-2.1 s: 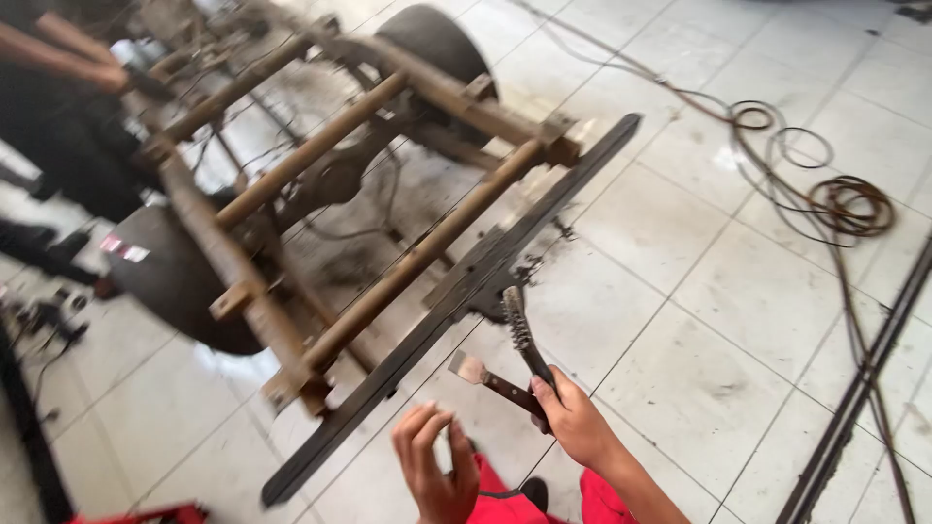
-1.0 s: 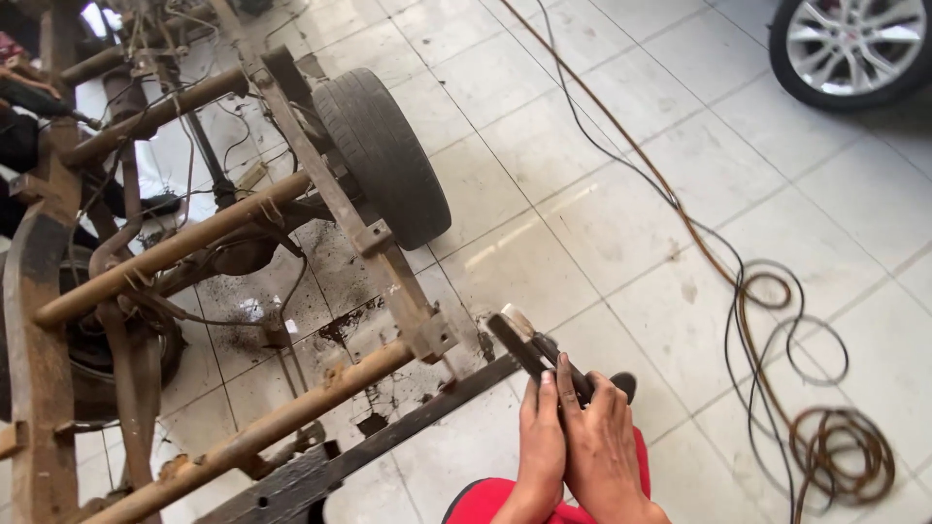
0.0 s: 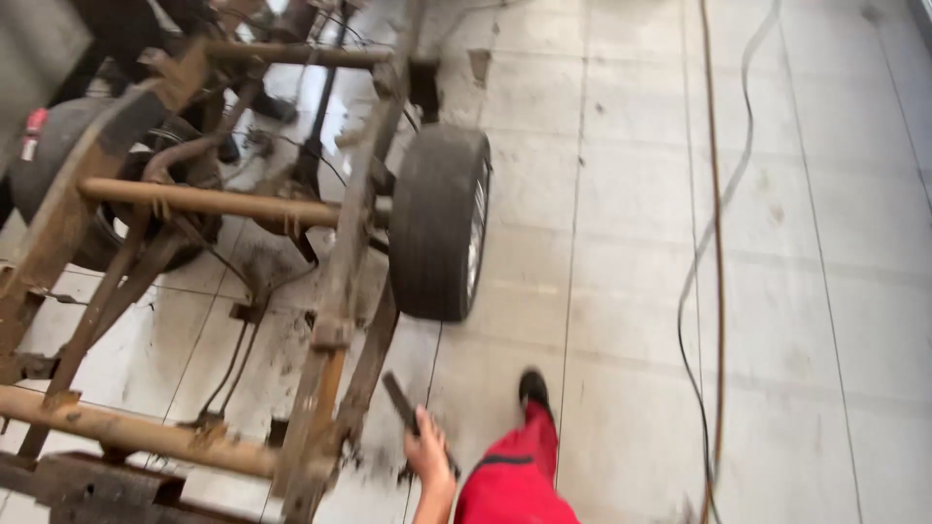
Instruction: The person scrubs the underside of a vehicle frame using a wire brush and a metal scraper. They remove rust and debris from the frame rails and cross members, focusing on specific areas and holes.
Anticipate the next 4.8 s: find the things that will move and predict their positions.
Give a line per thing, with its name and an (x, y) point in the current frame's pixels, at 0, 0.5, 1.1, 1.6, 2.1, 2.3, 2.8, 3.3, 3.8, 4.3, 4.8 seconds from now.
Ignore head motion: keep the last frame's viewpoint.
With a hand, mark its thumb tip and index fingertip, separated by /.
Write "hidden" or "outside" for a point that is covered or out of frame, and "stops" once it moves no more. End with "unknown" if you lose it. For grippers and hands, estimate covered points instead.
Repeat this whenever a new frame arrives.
black-handled wire brush: (417, 424) (362, 425) (322, 244) (284, 121) (279, 109) (278, 99) (280, 97) (286, 108) (298, 111) stops
metal scraper with dark handle: (630, 409) (734, 433) (502, 83) (404, 83) (392, 49) (427, 55) (406, 38) (357, 23) (349, 30) (361, 43) (367, 42)
left hand: (422, 426)/(432, 435) (358, 401)/(377, 419) (331, 228)/(337, 232) (292, 124)/(282, 134) (284, 105)/(286, 120) (287, 100)/(287, 115) (289, 98)/(292, 111) (291, 107)/(291, 119) (302, 113)/(290, 125) stops

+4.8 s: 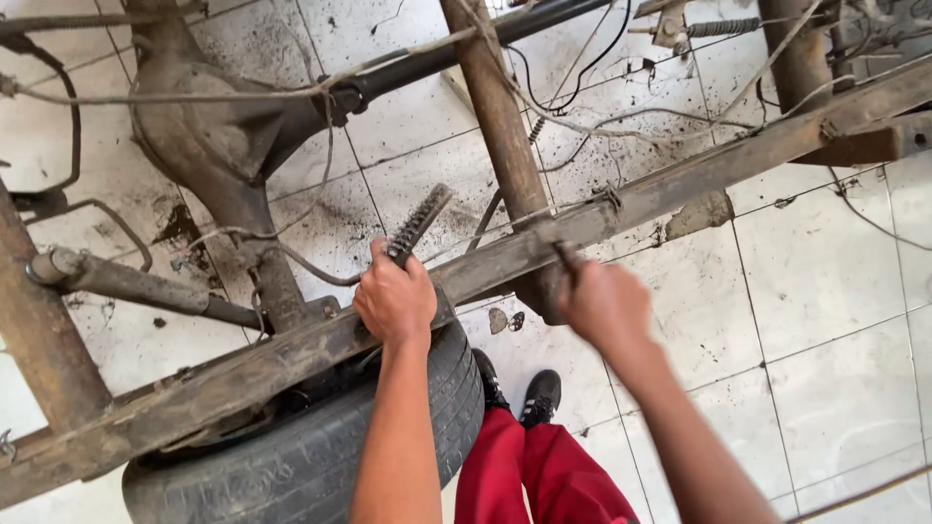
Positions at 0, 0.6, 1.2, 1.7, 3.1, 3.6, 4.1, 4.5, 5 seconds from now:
black-handled wire brush: (406, 240) (414, 245) (414, 249) (416, 253) (439, 248) (439, 248) (444, 238) (431, 238) (427, 242)
metal scraper with dark handle: (565, 256) (581, 240) (555, 221) (570, 220) hidden (569, 226) (568, 215) (539, 223) (590, 227)
left hand: (405, 264)/(379, 246) (409, 266)/(388, 249) (411, 270)/(396, 251) (412, 276)/(398, 257) (426, 268)/(411, 255) (430, 268)/(414, 254) (435, 261)/(416, 245) (426, 256)/(401, 237) (423, 264)/(404, 244)
right hand: (563, 274)/(567, 256) (587, 243)/(586, 235) (569, 220)/(594, 234) (567, 218)/(585, 232) (502, 254)/(518, 259) (566, 239)/(550, 239) (571, 219)/(559, 220) (534, 230)/(530, 225) (601, 239)/(592, 231)

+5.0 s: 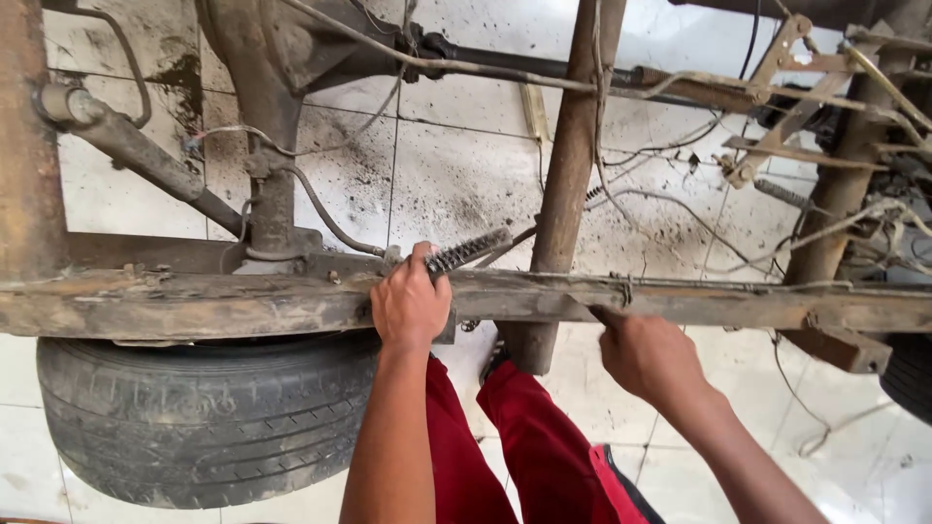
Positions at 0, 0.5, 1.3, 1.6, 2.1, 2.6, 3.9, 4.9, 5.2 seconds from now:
black-handled wire brush: (449, 259) (449, 263) (543, 254) (558, 252) (565, 256) (541, 243) (566, 236) (457, 239) (458, 242)
metal scraper with dark handle: (603, 316) (598, 318) (656, 346) (662, 294) (738, 338) (705, 341) (586, 326) (592, 272) (583, 259)
left hand: (437, 278)/(426, 250) (441, 280)/(426, 251) (536, 276)/(526, 258) (546, 275)/(537, 255) (574, 248)/(549, 242) (542, 248)/(515, 243) (565, 238)/(541, 236) (456, 252)/(447, 266) (462, 255)/(447, 269)
right hand: (609, 334)/(602, 318) (601, 329)/(593, 321) (661, 373)/(667, 351) (677, 301)/(664, 300) (760, 357)/(747, 353) (722, 360)/(710, 336) (575, 361)/(595, 319) (586, 306)/(593, 273) (578, 280)/(588, 249)

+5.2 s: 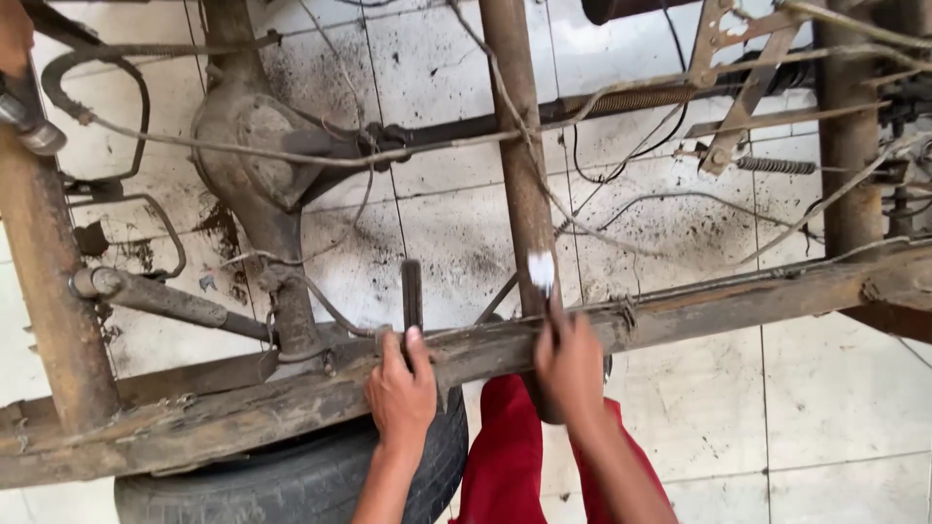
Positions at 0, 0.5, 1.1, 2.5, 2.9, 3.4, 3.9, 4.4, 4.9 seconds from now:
metal scraper with dark handle: (550, 300) (552, 287) (556, 210) (565, 272) (591, 274) (599, 334) (589, 328) (577, 341) (589, 336)
left hand: (416, 333)/(410, 346) (427, 328)/(407, 333) (429, 327)/(410, 331) (422, 317)/(404, 320) (422, 314)/(404, 318) (421, 316)/(404, 318) stops
right hand: (550, 322)/(553, 289) (557, 312)/(559, 286) (564, 237)/(556, 214) (577, 241)/(542, 240) (603, 282)/(602, 273) (609, 338)/(614, 338) (605, 329)/(603, 327) (589, 351)/(586, 333) (602, 358)/(595, 340)

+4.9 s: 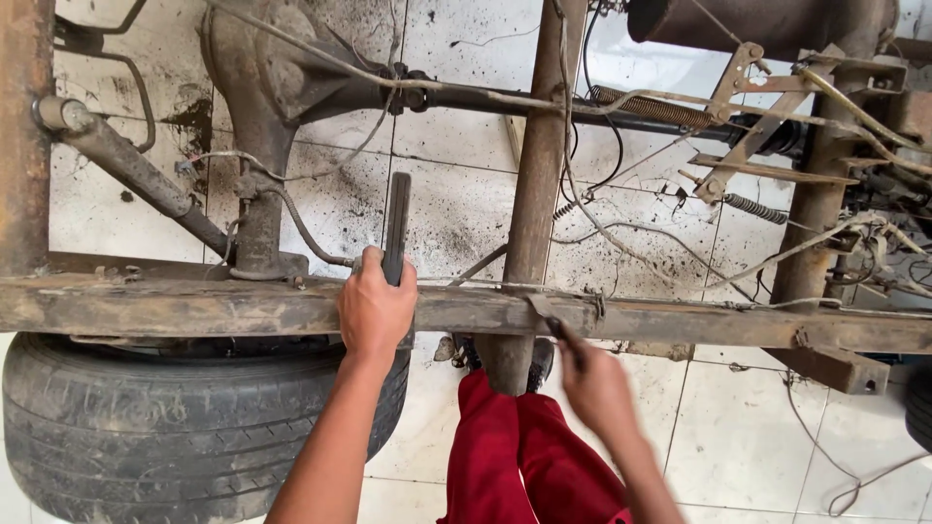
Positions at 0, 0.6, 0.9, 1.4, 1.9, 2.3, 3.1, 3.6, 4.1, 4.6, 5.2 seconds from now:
black-handled wire brush: (395, 245) (400, 243) (401, 240) (399, 231) (404, 236) (407, 224) (401, 224) (401, 229) stops
metal scraper with dark handle: (558, 327) (582, 278) (585, 301) (587, 266) (592, 294) (574, 246) (581, 259) (602, 288) (565, 278) (582, 289) (575, 287)
left hand: (404, 256)/(388, 260) (408, 256)/(387, 260) (407, 253)/(389, 259) (415, 246)/(395, 251) (418, 246)/(396, 246) (420, 240)/(400, 249) (418, 241)/(397, 248) stops
right hand: (565, 350)/(561, 334) (594, 277)/(579, 279) (600, 313)/(581, 301) (593, 265)/(577, 269) (598, 309)/(583, 297) (570, 254)/(595, 247) (577, 264)/(590, 275) (621, 297)/(592, 285) (575, 295)/(576, 298) (597, 290)/(600, 303) (583, 301)/(592, 304)

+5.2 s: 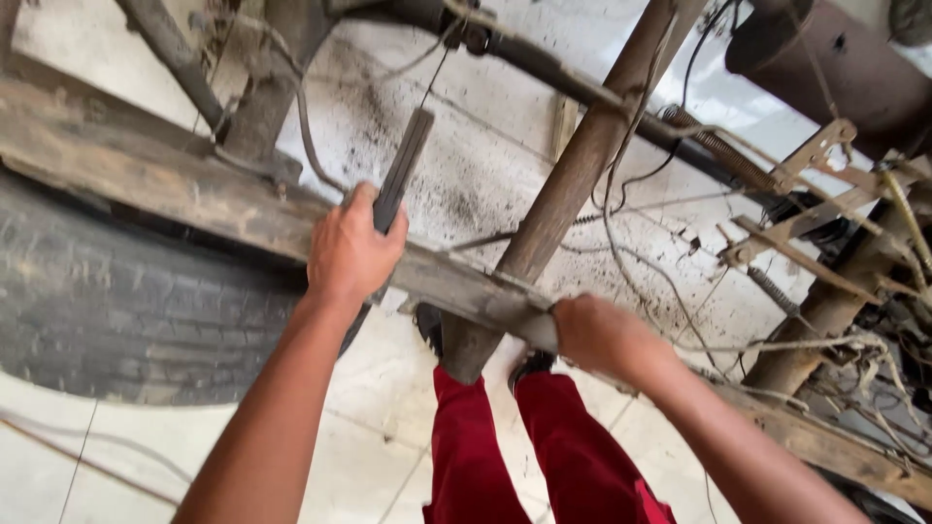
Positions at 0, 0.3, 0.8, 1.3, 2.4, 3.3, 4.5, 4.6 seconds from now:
black-handled wire brush: (393, 185) (399, 154) (376, 158) (386, 168) (381, 174) (400, 153) (794, 447) (792, 448)
metal scraper with dark handle: (558, 310) (554, 293) (516, 318) (508, 285) (562, 335) (699, 423) (774, 463) (762, 453)
left hand: (401, 201)/(377, 201) (409, 190)/(382, 184) (384, 188)/(359, 186) (389, 195)/(367, 183) (392, 191)/(369, 188) (415, 184)/(386, 184) (772, 469)/(754, 463) (774, 473)/(761, 478)
right hand: (561, 328)/(569, 333) (564, 311)/(567, 319) (514, 357)/(505, 305) (517, 299)/(529, 316) (571, 364)/(558, 321) (695, 445)/(704, 426) (784, 515)/(784, 489) (769, 514)/(775, 496)

